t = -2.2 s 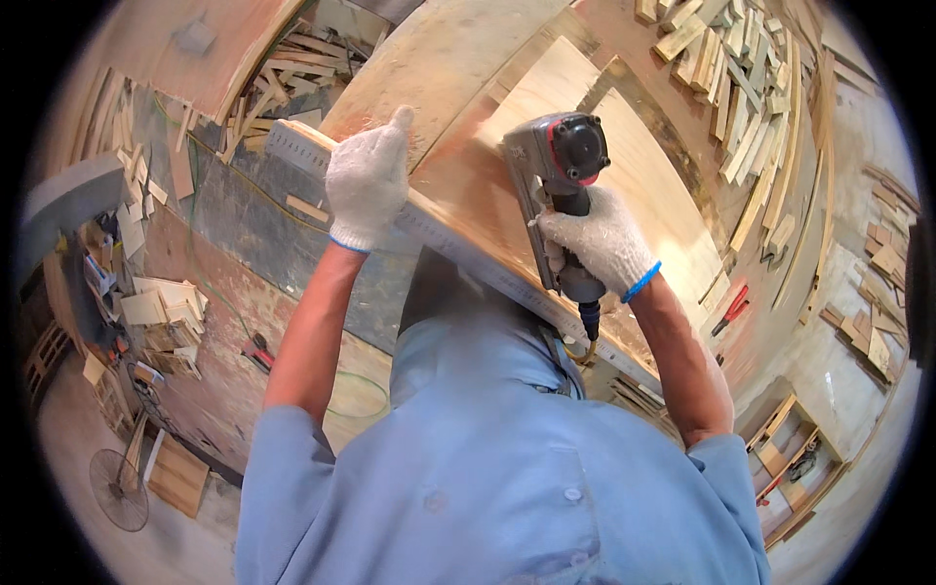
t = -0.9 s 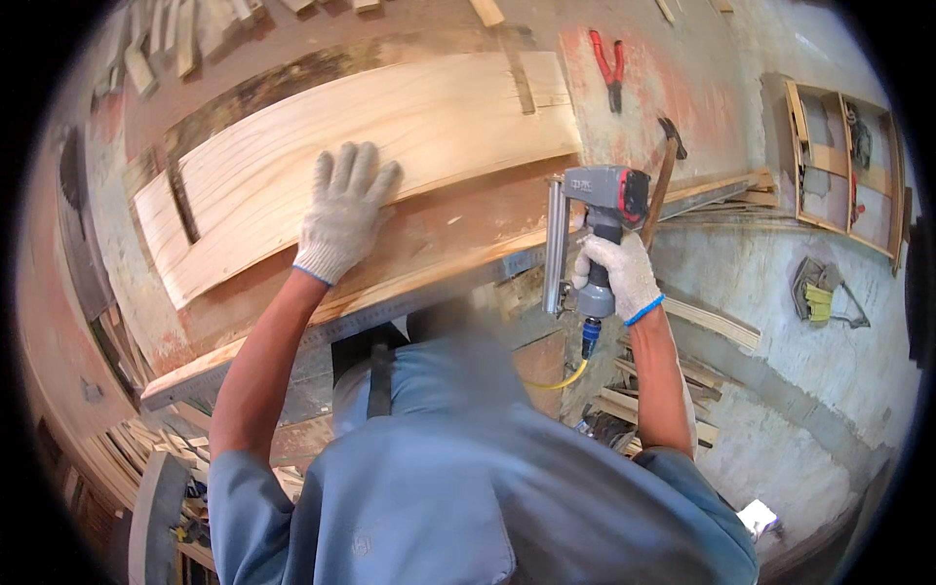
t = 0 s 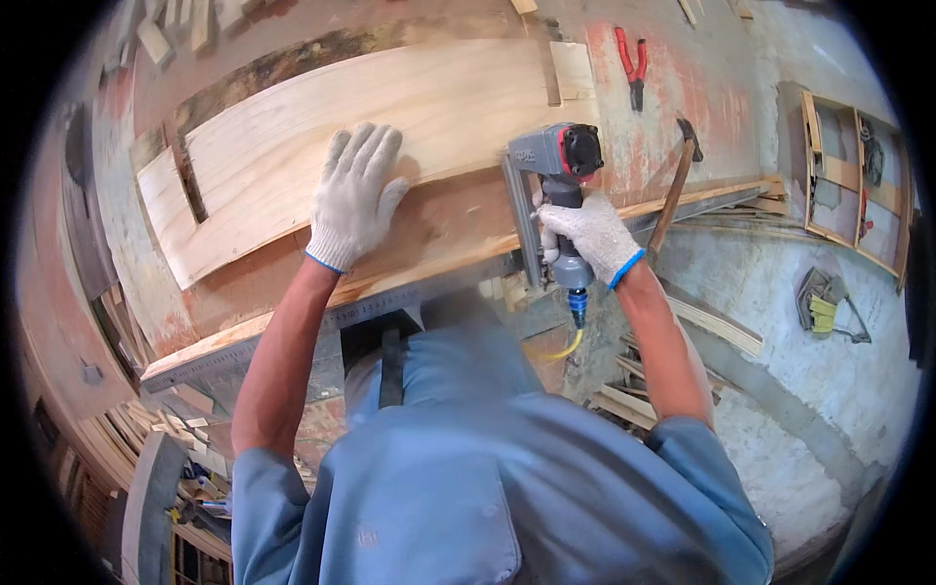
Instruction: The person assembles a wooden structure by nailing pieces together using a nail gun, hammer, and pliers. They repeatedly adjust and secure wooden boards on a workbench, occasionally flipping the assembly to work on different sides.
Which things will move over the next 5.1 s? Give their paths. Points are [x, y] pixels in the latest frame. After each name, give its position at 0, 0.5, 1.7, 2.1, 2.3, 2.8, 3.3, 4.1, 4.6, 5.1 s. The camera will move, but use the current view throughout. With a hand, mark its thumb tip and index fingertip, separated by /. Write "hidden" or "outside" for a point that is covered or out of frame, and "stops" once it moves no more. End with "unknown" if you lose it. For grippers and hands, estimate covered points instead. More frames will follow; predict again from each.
grey and red pneumatic nail gun: [557, 192] [490, 199] [641, 157] stops
wooden-handled claw hammer: [676, 184] [676, 184] [681, 175] [706, 196] [672, 231] [610, 207] [654, 203] [586, 208] [610, 191] [548, 198]
curved plywood panel with two slots: [363, 132] [348, 139] [474, 113] [479, 112] [475, 113] [451, 113] [447, 119] [426, 121] [399, 122] [380, 133]
left hand: [399, 179]/[389, 132] [311, 136]/[314, 107] [505, 165]/[519, 129] [507, 169]/[518, 127] [510, 169]/[519, 123] [512, 162]/[516, 117] [513, 165]/[512, 118] [507, 160]/[504, 114] [355, 237]/[335, 198] [359, 233]/[340, 195]
right hand: [543, 211]/[539, 205] [481, 228]/[485, 224] [663, 165]/[677, 175] [689, 199]/[687, 202] [638, 253]/[635, 264] [595, 253]/[591, 261] [613, 249]/[611, 264] [582, 248]/[582, 257] [587, 257]/[589, 265] [547, 250]/[555, 252]

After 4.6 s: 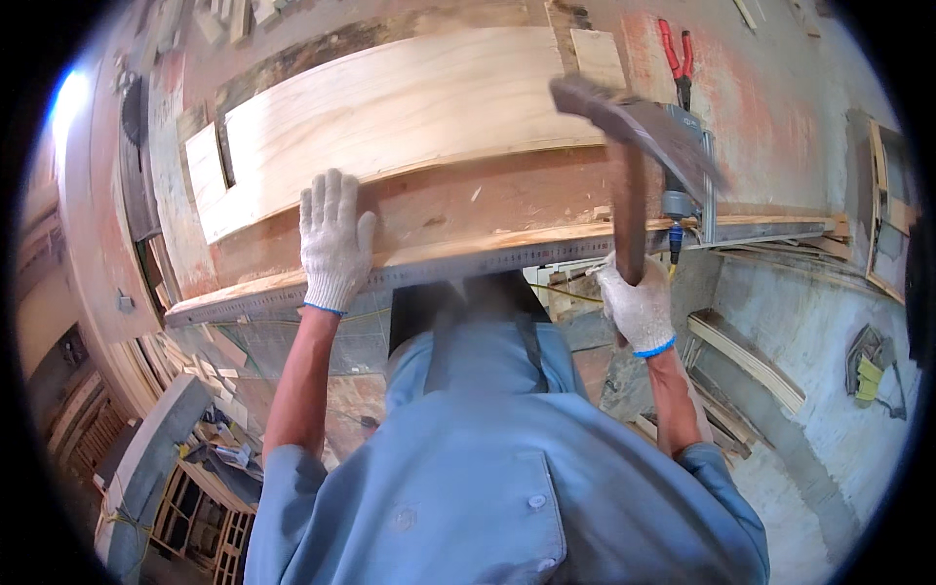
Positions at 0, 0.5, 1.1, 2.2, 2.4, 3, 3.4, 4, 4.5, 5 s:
wooden-handled claw hammer: [629, 190] [557, 190] [461, 190] [159, 193] [229, 210] [533, 56] [734, 146] [727, 207] stops
curved plywood panel with two slots: [402, 105] [387, 113] [366, 116] [301, 132] [310, 115] [343, 115] [410, 98] [436, 93] [396, 203] [401, 258]
left hand: [365, 215]/[348, 176] [369, 211]/[352, 174] [368, 206]/[353, 173] [381, 209]/[364, 170] [387, 207]/[372, 172] [373, 210]/[362, 176] [354, 210]/[349, 177] [356, 73]/[347, 51] [289, 137]/[280, 166] outside
right hand: [600, 264]/[603, 275] [553, 250]/[567, 254] [518, 229]/[537, 223] [263, 192]/[276, 188] [299, 190]/[311, 178] [570, 110]/[587, 122] [719, 156]/[733, 164] [619, 96]/[618, 107] [619, 167]/[600, 165] [624, 217]/[609, 207]

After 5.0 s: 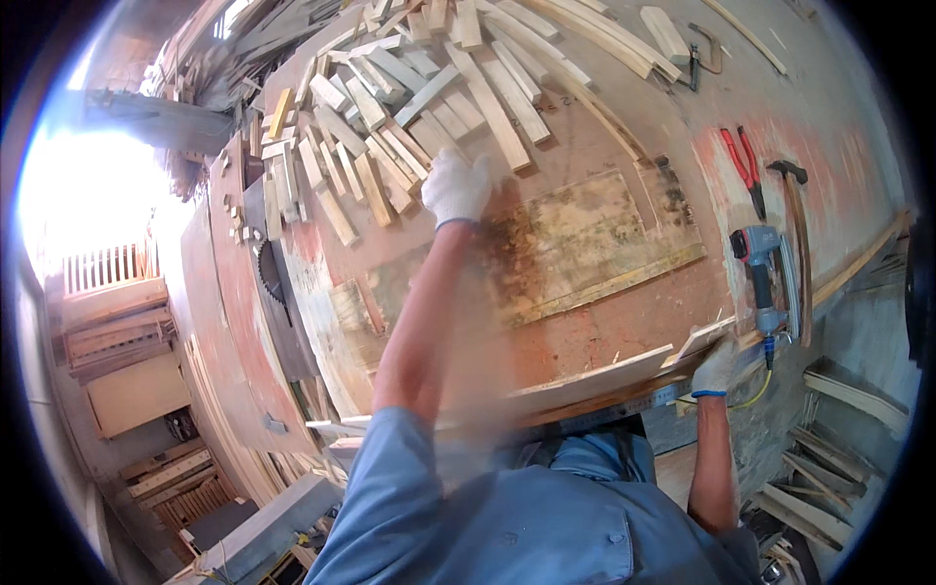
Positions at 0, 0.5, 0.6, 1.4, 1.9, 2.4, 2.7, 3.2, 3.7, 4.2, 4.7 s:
curved plywood panel with two slots: [548, 398] [542, 393] [540, 396] [577, 376] [599, 377] [601, 379] [600, 378] [601, 379] [587, 387] stops
short wooden strip: [437, 143] [495, 192] [531, 235] [693, 338] [709, 341] [710, 339] [711, 340] [712, 337] hidden hidden hidden
left hand: [475, 161]/[455, 163] [470, 227]/[475, 211] [500, 253]/[502, 241] [679, 328]/[670, 321] [677, 346]/[684, 320] [682, 342]/[687, 316] [684, 341]/[688, 317] [685, 339]/[686, 314] [696, 377]/[708, 348] [732, 387]/[707, 368] [719, 380]/[702, 352]
right hand: [728, 330]/[715, 321] [717, 333]/[708, 327] [716, 333]/[708, 326] [693, 327]/[692, 313] [708, 319]/[701, 320] [717, 318]/[701, 321] [713, 319]/[704, 317] [722, 318]/[701, 325] [717, 320]/[709, 312] [720, 317]/[715, 311] [727, 314]/[705, 318]

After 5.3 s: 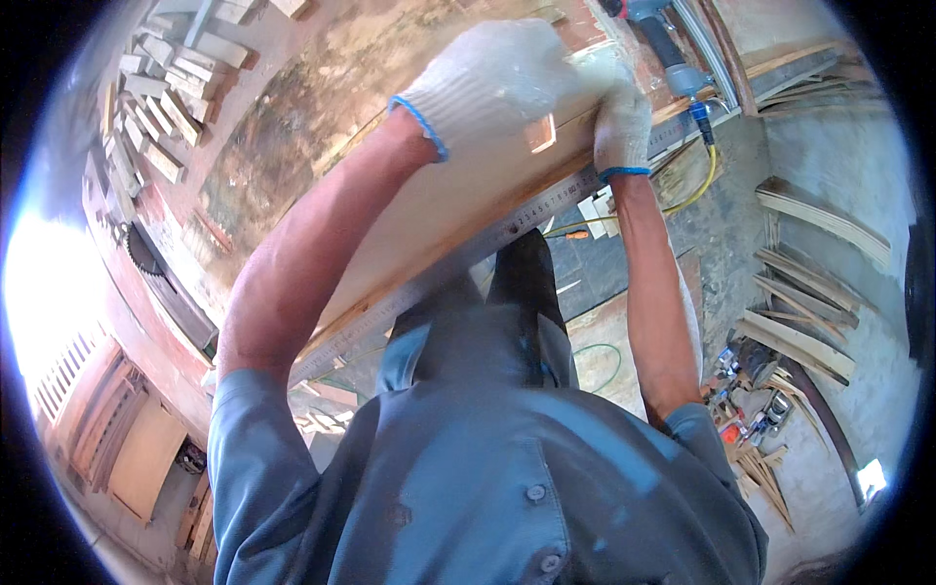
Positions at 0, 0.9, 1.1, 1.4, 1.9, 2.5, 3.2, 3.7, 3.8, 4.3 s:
grey and red pneumatic nail gun: [660, 35] [660, 35] [660, 35] [660, 35] [660, 35] [648, 16] [659, 256] [665, 261] [672, 259] [657, 257]
curved plywood panel with two slots: [431, 205] [452, 212] [447, 207] [447, 207] [449, 207] [454, 212] [442, 214] [442, 223] [444, 233] [441, 243]
left hand: [565, 89]/[554, 63] [576, 105]/[564, 114] [581, 105]/[566, 116] [554, 66]/[553, 101] [579, 123]/[555, 125] [582, 112]/[552, 117] [585, 114]/[554, 119] [603, 134]/[574, 135] [607, 145]/[580, 143] [603, 143]/[586, 147]
right hand: [614, 73]/[595, 79] [614, 142]/[623, 130] [603, 145]/[621, 124] [595, 148]/[618, 123] [598, 148]/[619, 125] [651, 40]/[663, 24] [648, 296]/[649, 283] [647, 297]/[648, 286] [654, 296]/[654, 276] [638, 293]/[637, 265]

